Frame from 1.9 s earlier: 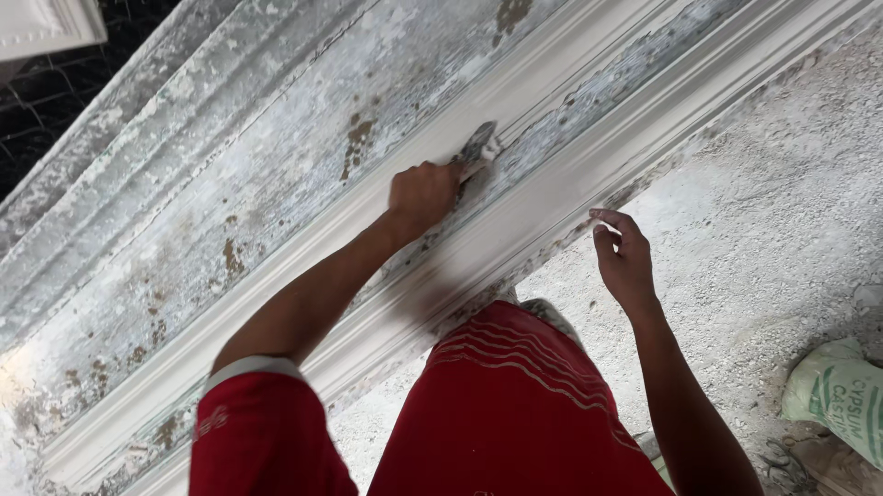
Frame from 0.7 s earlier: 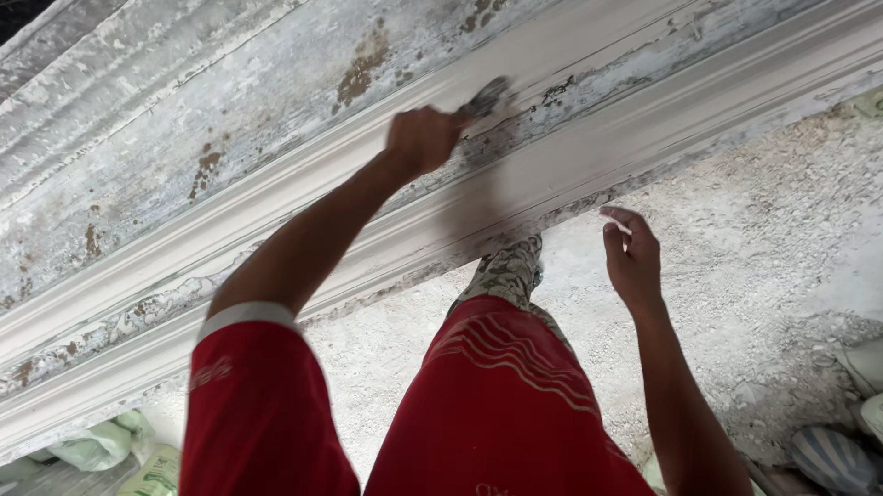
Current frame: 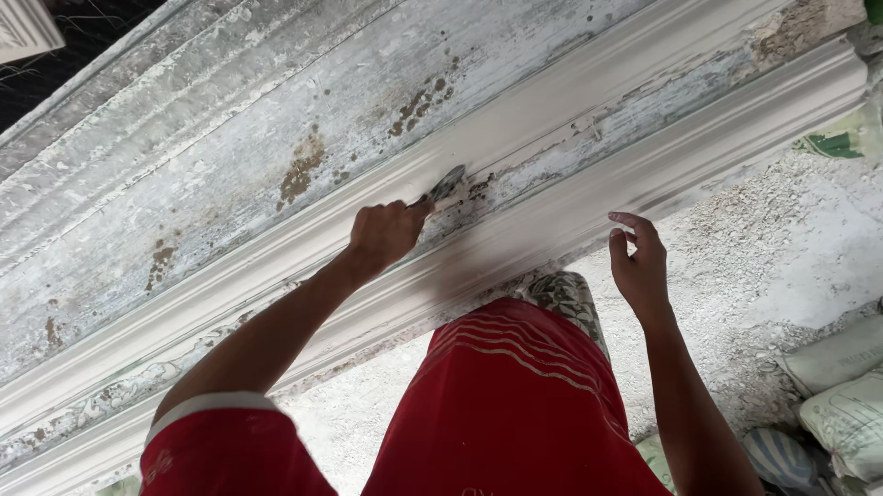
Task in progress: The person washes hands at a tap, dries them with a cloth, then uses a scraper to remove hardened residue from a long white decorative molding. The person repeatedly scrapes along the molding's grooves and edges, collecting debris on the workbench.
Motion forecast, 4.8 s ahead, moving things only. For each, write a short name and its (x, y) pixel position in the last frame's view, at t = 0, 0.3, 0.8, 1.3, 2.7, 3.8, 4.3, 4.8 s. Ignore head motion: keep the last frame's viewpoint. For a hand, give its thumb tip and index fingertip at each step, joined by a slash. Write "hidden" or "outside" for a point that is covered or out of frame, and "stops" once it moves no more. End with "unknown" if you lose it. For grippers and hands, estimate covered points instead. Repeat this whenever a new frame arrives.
metal scraper with purple handle: (433, 196) (490, 173) (526, 156) (543, 147) (689, 71) (751, 51) outside outside
left hand: (422, 216)/(432, 203) (475, 192)/(484, 183) (525, 180)/(529, 164) (537, 174)/(540, 159) (677, 107)/(684, 83) (741, 80)/(740, 69) outside (582, 9)/outside
right hand: (615, 232)/(613, 217) (628, 201)/(624, 187) (733, 137)/(724, 126) (769, 105)/(756, 96) (765, 116)/(758, 102) (758, 139)/(807, 88) (772, 132)/(806, 89) (774, 133)/(802, 92)

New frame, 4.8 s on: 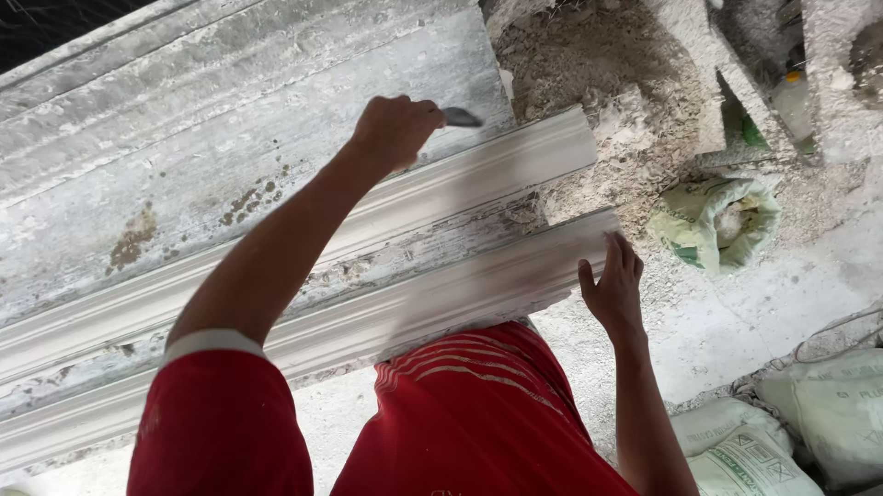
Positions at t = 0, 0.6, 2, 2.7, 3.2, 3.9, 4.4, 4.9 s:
metal scraper with purple handle: (447, 117) (456, 228) hidden (522, 90) (475, 87) (326, 339) (205, 473) outside
left hand: (418, 135)/(434, 120) (443, 255)/(454, 243) (461, 114)/(469, 110) (514, 100)/(508, 92) (466, 106)/(463, 87) (345, 361)/(326, 357) (230, 486)/(218, 484) outside
right hand: (582, 266)/(608, 234) (592, 253)/(616, 221) (594, 251)/(617, 225) (597, 239)/(609, 216) (585, 246)/(592, 225) (420, 265)/(411, 247) (248, 399)/(242, 384) (139, 465)/(126, 470)

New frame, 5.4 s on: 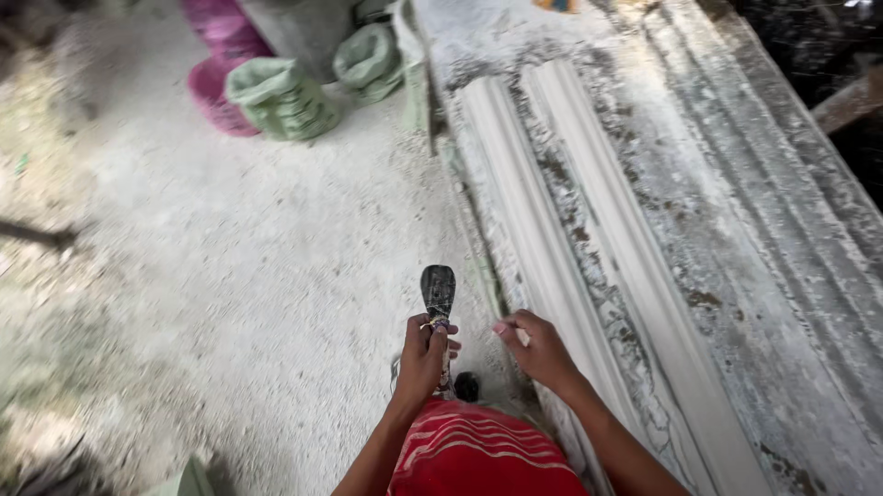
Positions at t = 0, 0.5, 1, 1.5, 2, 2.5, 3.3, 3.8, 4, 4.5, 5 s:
metal scraper with purple handle: (437, 307) (552, 196) (584, 152) (592, 174) (576, 128) (571, 90) (568, 118) (567, 121) (576, 136) (605, 210) (624, 237)
left hand: (440, 327)/(437, 317) (544, 203)/(543, 204) (560, 142)/(576, 123) (570, 174)/(576, 168) (548, 141)/(556, 133) (548, 74)/(552, 62) (550, 104)/(559, 109) (556, 98)/(572, 114) (569, 109)/(582, 129) (602, 195)/(606, 205) (620, 217)/(622, 228)
right hand: (495, 330)/(495, 321) (543, 219)/(562, 203) (580, 161)/(593, 157) (592, 182)/(600, 178) (574, 130)/(578, 130) (570, 102)/(581, 97) (572, 257)/(586, 263) (558, 328)/(586, 349) (560, 327)/(584, 350) (568, 322)/(588, 346) (571, 331)/(586, 347)

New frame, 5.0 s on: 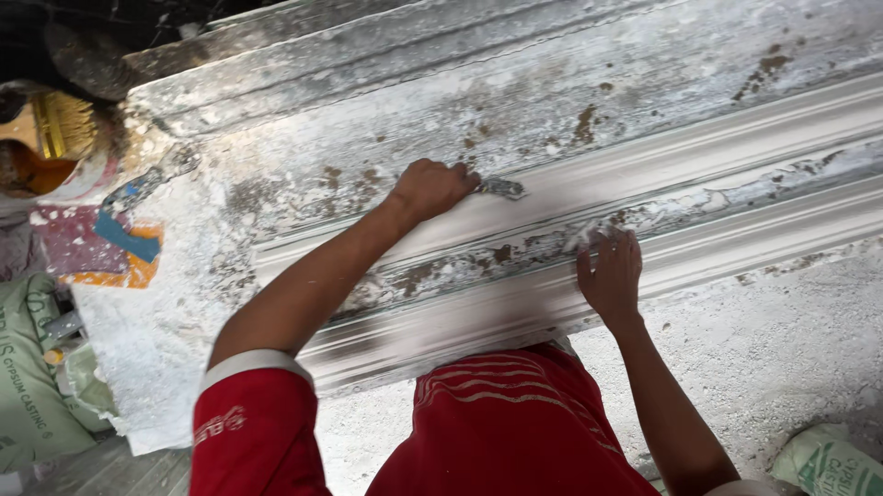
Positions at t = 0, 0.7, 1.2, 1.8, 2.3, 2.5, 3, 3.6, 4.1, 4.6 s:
metal scraper with purple handle: (486, 185) (746, 98) (882, 61) outside outside outside outside outside outside outside
left hand: (462, 187)/(471, 182) (730, 95)/(720, 93) (865, 60)/(856, 60) outside outside outside outside outside outside outside
right hand: (582, 252)/(596, 235) (789, 260)/(805, 240) outside outside outside outside outside outside outside outside

